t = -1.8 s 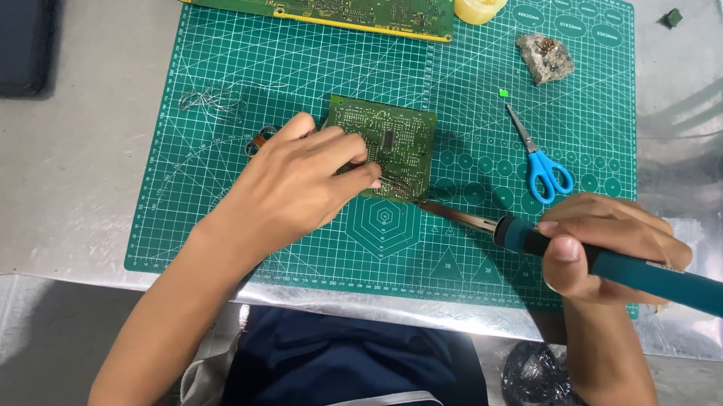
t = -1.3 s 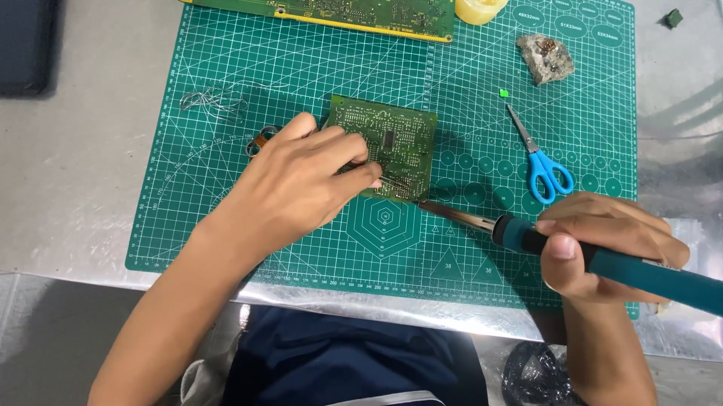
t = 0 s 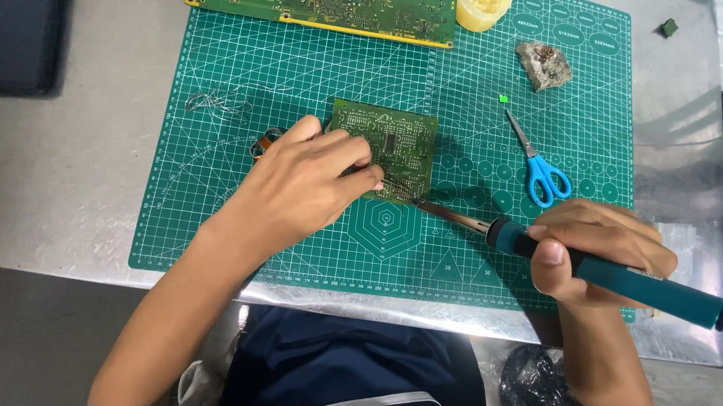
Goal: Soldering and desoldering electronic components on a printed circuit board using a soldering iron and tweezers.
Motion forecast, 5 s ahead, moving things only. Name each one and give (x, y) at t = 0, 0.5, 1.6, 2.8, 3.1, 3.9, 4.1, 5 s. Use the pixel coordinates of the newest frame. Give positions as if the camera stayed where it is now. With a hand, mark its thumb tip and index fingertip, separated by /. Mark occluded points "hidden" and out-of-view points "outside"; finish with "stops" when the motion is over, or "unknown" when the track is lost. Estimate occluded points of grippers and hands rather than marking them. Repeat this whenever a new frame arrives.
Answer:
teal soldering iron: (558, 253) (559, 253) (559, 255) (722, 140) (672, 98) (637, 89) (635, 80) (628, 85)
metal tweezers: (383, 179) (383, 181) (383, 180) (339, 97) (345, 99) (360, 124) (360, 125) (347, 116)
left hand: (364, 174)/(371, 175) (353, 162)/(367, 176) (355, 168)/(372, 177) (330, 113)/(331, 97) (337, 115)/(335, 100) (348, 138)/(350, 125) (352, 139)/(351, 128) (339, 131)/(339, 117)
right hand: (545, 237)/(542, 229) (545, 238)/(542, 229) (543, 244)/(538, 231) outside (713, 70)/(678, 104) (656, 69)/(632, 97) (654, 65)/(627, 90) (653, 59)/(626, 116)

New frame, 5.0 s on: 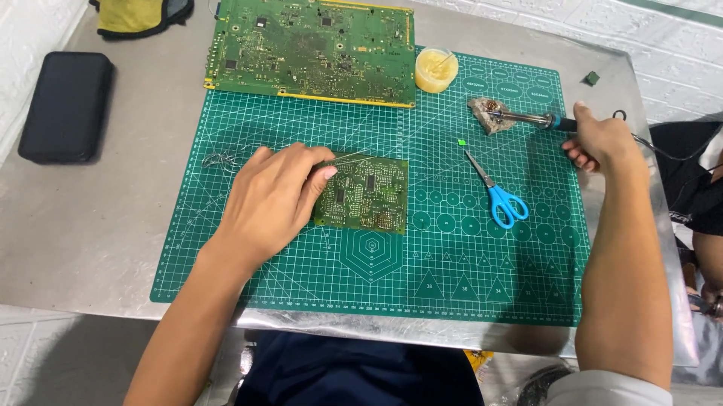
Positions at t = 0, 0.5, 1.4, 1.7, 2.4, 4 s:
teal soldering iron: (564, 124) (562, 123) (610, 112) (505, 128) (467, 137) (564, 118)
metal tweezers: (333, 160) (334, 160) (336, 169) (345, 177) (348, 180) (338, 172)
small green circuit board: (361, 193) (361, 193) (362, 194) (372, 199) (376, 201) (375, 186)
left hand: (327, 171)/(327, 162) (330, 172)/(330, 157) (351, 243)/(332, 169) (363, 251)/(341, 160) (364, 255)/(340, 169) (364, 242)/(328, 186)
right hand: (578, 104)/(567, 148) (553, 139)/(554, 189) (629, 97)/(620, 109) (516, 95)/(498, 118) (475, 104)/(464, 130) (579, 105)/(565, 135)

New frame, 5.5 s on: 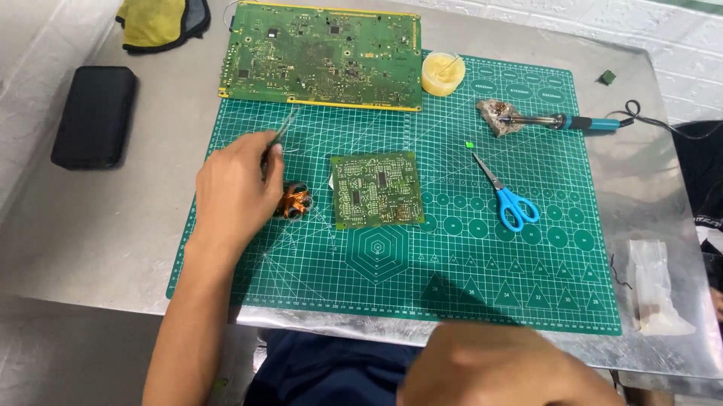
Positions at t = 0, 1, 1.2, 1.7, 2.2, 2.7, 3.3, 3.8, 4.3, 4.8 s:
metal tweezers: (278, 134) (499, 191) (488, 210) (491, 215) (487, 224) (487, 230) (472, 242) (464, 245) (455, 246) (455, 246)
left hand: (275, 150)/(281, 144) (382, 239)/(370, 142) (368, 238)/(370, 140) (366, 238)/(375, 145) (364, 235)/(363, 143) (361, 230)/(364, 143) (329, 237)/(339, 169) (312, 215)/(312, 218) (351, 232)/(345, 158) (372, 236)/(361, 145)

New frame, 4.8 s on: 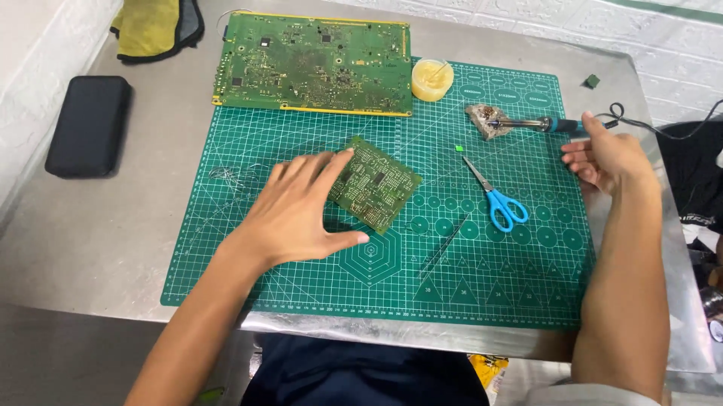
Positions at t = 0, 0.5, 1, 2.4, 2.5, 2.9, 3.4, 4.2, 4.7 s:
teal soldering iron: (556, 125) (553, 124) (557, 125) (513, 169) (514, 170) (505, 172) (481, 171) (567, 123) (587, 120)
left hand: (363, 238)/(351, 149) (382, 248)/(370, 154) (308, 224)/(320, 198) (349, 198)/(365, 180) (347, 202)/(357, 181) (353, 202)/(352, 207) (367, 199)/(370, 205) (359, 188)/(362, 189) (358, 190)/(361, 189)
right hand: (582, 114)/(565, 151) (572, 108)/(564, 135) (574, 113)/(566, 135) (531, 143)/(521, 157) (530, 145)/(518, 159) (519, 148)/(508, 163) (506, 148)/(490, 160) (598, 111)/(580, 131) (615, 109)/(596, 137)

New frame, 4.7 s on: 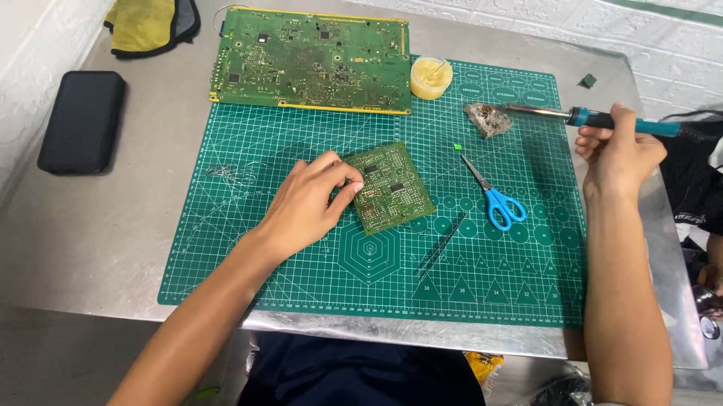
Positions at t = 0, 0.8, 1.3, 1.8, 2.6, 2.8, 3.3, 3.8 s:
teal soldering iron: (589, 117) (586, 118) (590, 122) (592, 120) (482, 167) (481, 167) stops
left hand: (357, 187)/(360, 186) (358, 186)/(359, 187) (357, 186)/(358, 187) (357, 190)/(361, 189) (367, 191)/(366, 199) stops
right hand: (613, 108)/(593, 135) (608, 107)/(597, 131) (615, 113)/(602, 137) (614, 112)/(599, 138) (500, 144)/(486, 159) (498, 145)/(485, 158) stops

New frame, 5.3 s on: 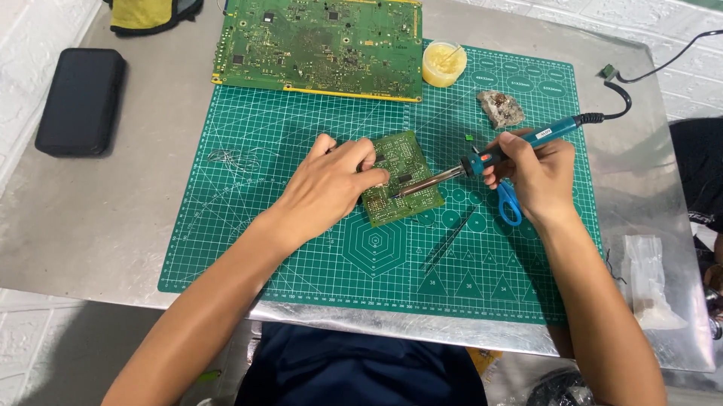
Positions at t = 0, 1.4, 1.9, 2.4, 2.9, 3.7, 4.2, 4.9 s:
teal soldering iron: (485, 160) (486, 160) (485, 160) (485, 161) (487, 161) (488, 159) (506, 157) (497, 164)
left hand: (364, 177)/(376, 186) (362, 177)/(376, 185) (368, 180)/(377, 187) (368, 179)/(378, 186) (368, 178)/(378, 185) (374, 176)/(379, 185) (357, 180)/(359, 178) (345, 205)/(348, 201)
right hand: (507, 136)/(488, 151) (508, 136)/(490, 149) (507, 136)/(490, 149) (507, 136)/(489, 149) (507, 136)/(490, 149) (509, 134)/(491, 149) (525, 136)/(514, 151) (517, 141)/(505, 158)

